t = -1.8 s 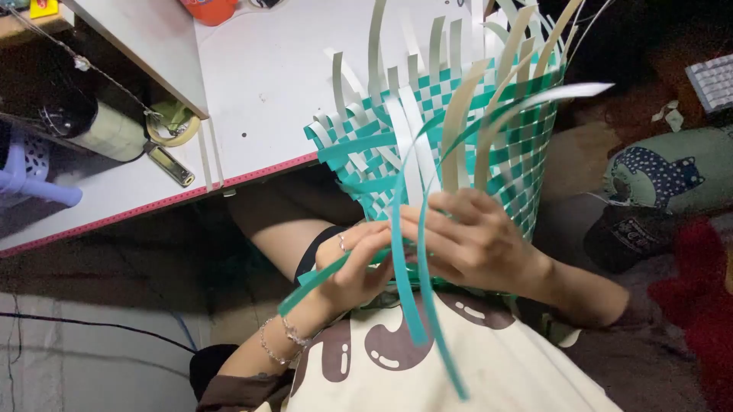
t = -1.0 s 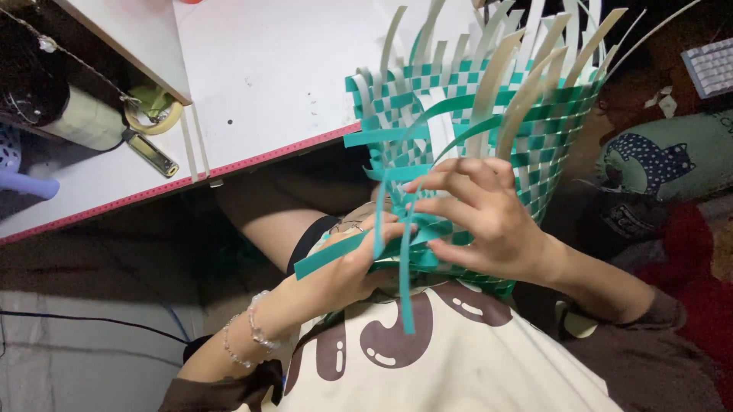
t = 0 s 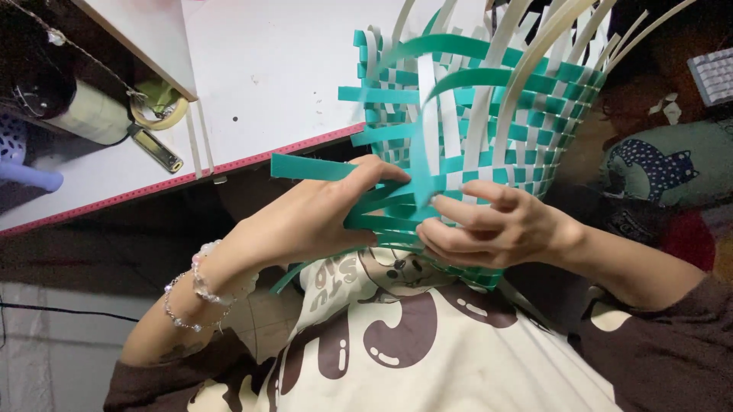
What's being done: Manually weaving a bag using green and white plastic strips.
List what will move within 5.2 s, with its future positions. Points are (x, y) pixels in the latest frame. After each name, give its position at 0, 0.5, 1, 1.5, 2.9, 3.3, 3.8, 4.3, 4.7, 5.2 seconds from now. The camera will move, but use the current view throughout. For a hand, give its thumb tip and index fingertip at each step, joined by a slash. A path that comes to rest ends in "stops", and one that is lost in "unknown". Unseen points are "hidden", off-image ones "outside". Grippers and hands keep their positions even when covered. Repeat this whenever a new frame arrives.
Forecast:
green and white woven plastic bag: (472, 147) (411, 161) (403, 161) (404, 161) (412, 160) (406, 155) stops
left hand: (368, 243)/(398, 184) (370, 293)/(381, 252) (391, 297)/(417, 269) (353, 354)/(375, 301) (401, 218)/(396, 207) (410, 214)/(414, 189) (410, 187)/(393, 184) (412, 199)/(397, 185) (414, 186)/(395, 176) (407, 180)/(387, 168)
right hand: (422, 246)/(425, 228) (458, 228)/(470, 175) (419, 228)/(474, 145) (414, 223)/(467, 163) (478, 168)/(506, 153) (436, 162)/(460, 157) (426, 153)/(417, 152) (416, 160)/(398, 152) (435, 171)/(433, 154) (417, 197)/(413, 202)

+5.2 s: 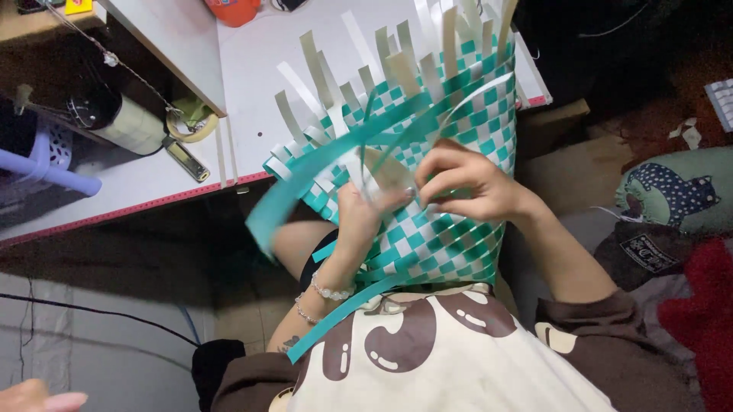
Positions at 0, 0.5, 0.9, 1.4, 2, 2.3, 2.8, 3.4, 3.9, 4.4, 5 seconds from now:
green and white woven plastic bag: (412, 169) (418, 168) (416, 170) (416, 170) (416, 170) (416, 168) (418, 170) (422, 172) (424, 169) (422, 169) (429, 173)
left hand: (414, 190)/(396, 178) (424, 198)/(409, 183) (420, 187)/(413, 179) (414, 202)/(408, 203) (408, 195)/(395, 179) (399, 188)/(392, 181) (402, 188)/(407, 182) (394, 196)/(397, 201) (394, 189)/(389, 195) (373, 176)/(371, 160) (385, 207)/(385, 200)
right hand: (423, 206)/(418, 209) (406, 172)/(415, 165) (415, 176)/(412, 173) (421, 163)/(414, 152) (412, 175)/(407, 171) (408, 179)/(411, 182) (413, 187)/(405, 179) (408, 177)/(419, 175) (406, 183)/(417, 172) (405, 174)/(411, 176) (421, 217)/(388, 217)

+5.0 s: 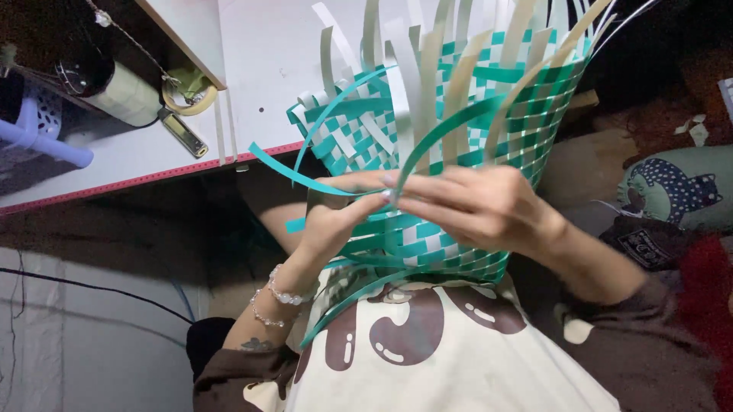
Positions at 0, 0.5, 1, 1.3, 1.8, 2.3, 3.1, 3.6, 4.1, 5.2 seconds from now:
left hand: (396, 193)/(396, 185) (374, 202)/(379, 193) (313, 219)/(320, 200) (415, 204)/(428, 171) (379, 266)/(366, 229) (371, 261)/(369, 227) (352, 260)/(375, 214) (370, 283)/(354, 231) (434, 203)/(437, 193) (466, 185)/(420, 160)
right hand: (438, 204)/(403, 203) (412, 173)/(405, 175) (415, 174)/(409, 167) (420, 171)/(395, 169) (396, 257)/(390, 250) (401, 248)/(407, 235) (443, 218)/(460, 172) (421, 219)/(440, 185) (457, 181)/(453, 160) (456, 164)/(455, 154)

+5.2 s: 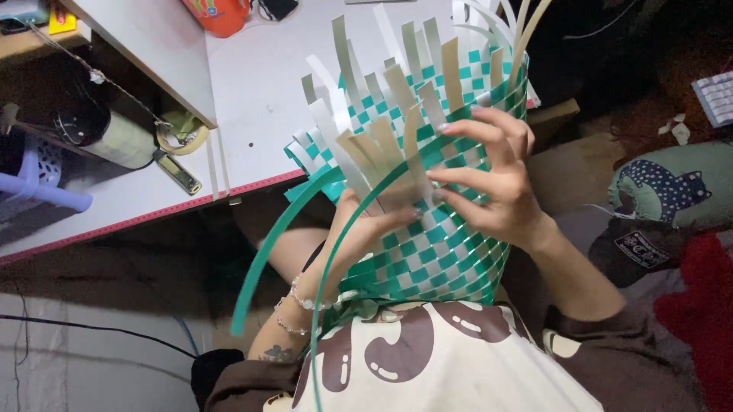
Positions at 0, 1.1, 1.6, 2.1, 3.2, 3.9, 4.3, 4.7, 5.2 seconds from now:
left hand: (443, 204)/(401, 183) (414, 221)/(423, 204) (408, 211)/(406, 205) (419, 196)/(407, 179) (420, 213)/(416, 196) (402, 208)/(402, 203) (400, 217)/(394, 204) (387, 198)/(386, 181) (389, 198)/(365, 189)
right hand: (432, 185)/(430, 177) (442, 181)/(456, 191) (426, 182)/(451, 178) (430, 217)/(418, 217) (410, 177)/(421, 172) (426, 199)/(422, 182) (400, 185)/(412, 182) (406, 183)/(412, 187) (396, 187)/(415, 185)

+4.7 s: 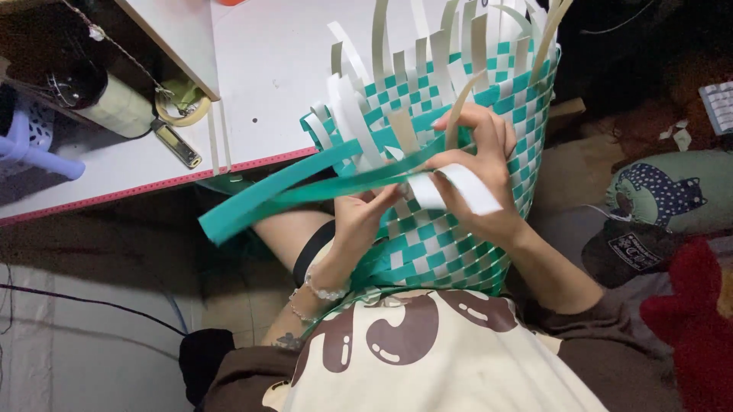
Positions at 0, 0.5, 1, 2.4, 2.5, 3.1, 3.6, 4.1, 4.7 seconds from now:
green and white woven plastic bag: (442, 169) (440, 172) (447, 172) (448, 172) (449, 169) (446, 169) (447, 165) (463, 152) (465, 152)
left hand: (395, 186)/(394, 168) (398, 185)/(373, 175) (369, 191)/(393, 205) (390, 195)/(394, 198) (381, 206)/(390, 214) (367, 218)/(388, 202) (379, 306)/(393, 226) (370, 212)/(383, 176) (365, 201)/(374, 169)
right hand: (421, 170)/(425, 175) (409, 173)/(428, 173) (415, 159)/(442, 166) (475, 161)/(486, 150) (514, 167)/(516, 167) (409, 236)/(392, 227) (415, 275)/(409, 246) (404, 224)/(403, 209) (427, 229)/(423, 220)

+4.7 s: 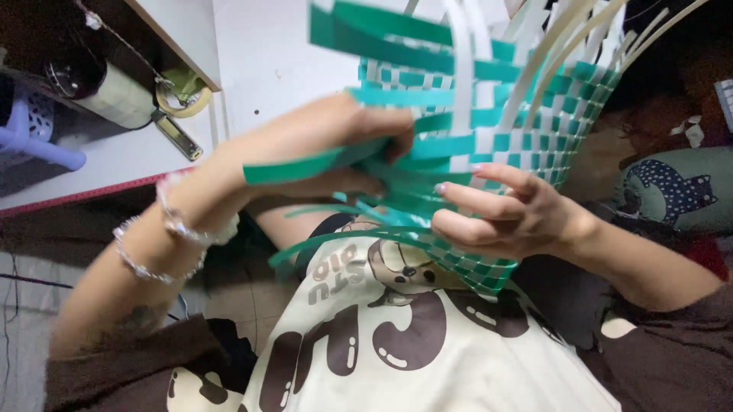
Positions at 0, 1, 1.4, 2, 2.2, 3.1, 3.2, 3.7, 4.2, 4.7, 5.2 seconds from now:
green and white woven plastic bag: (481, 149) (468, 162) (462, 160) (467, 160) (469, 160) (466, 156) (469, 155) (468, 164) (468, 165) (461, 170) (448, 168)
left hand: (374, 198)/(384, 165) (353, 281)/(362, 250) (165, 188)/(324, 188) (373, 212)/(427, 193) (398, 216)/(424, 204) (428, 194)/(417, 182) (437, 194)/(408, 167) (444, 174)/(418, 178) (431, 177)/(412, 192) (438, 206)/(419, 202) (442, 181)/(427, 180)
right hand: (437, 229)/(434, 220) (421, 270)/(432, 237) (393, 270)/(409, 243) (398, 249)/(401, 233) (401, 252)/(406, 237) (420, 263)/(423, 254) (422, 262)/(425, 253) (414, 254)/(413, 242) (461, 231)/(458, 218) (460, 185)/(459, 176) (458, 157)/(456, 160)

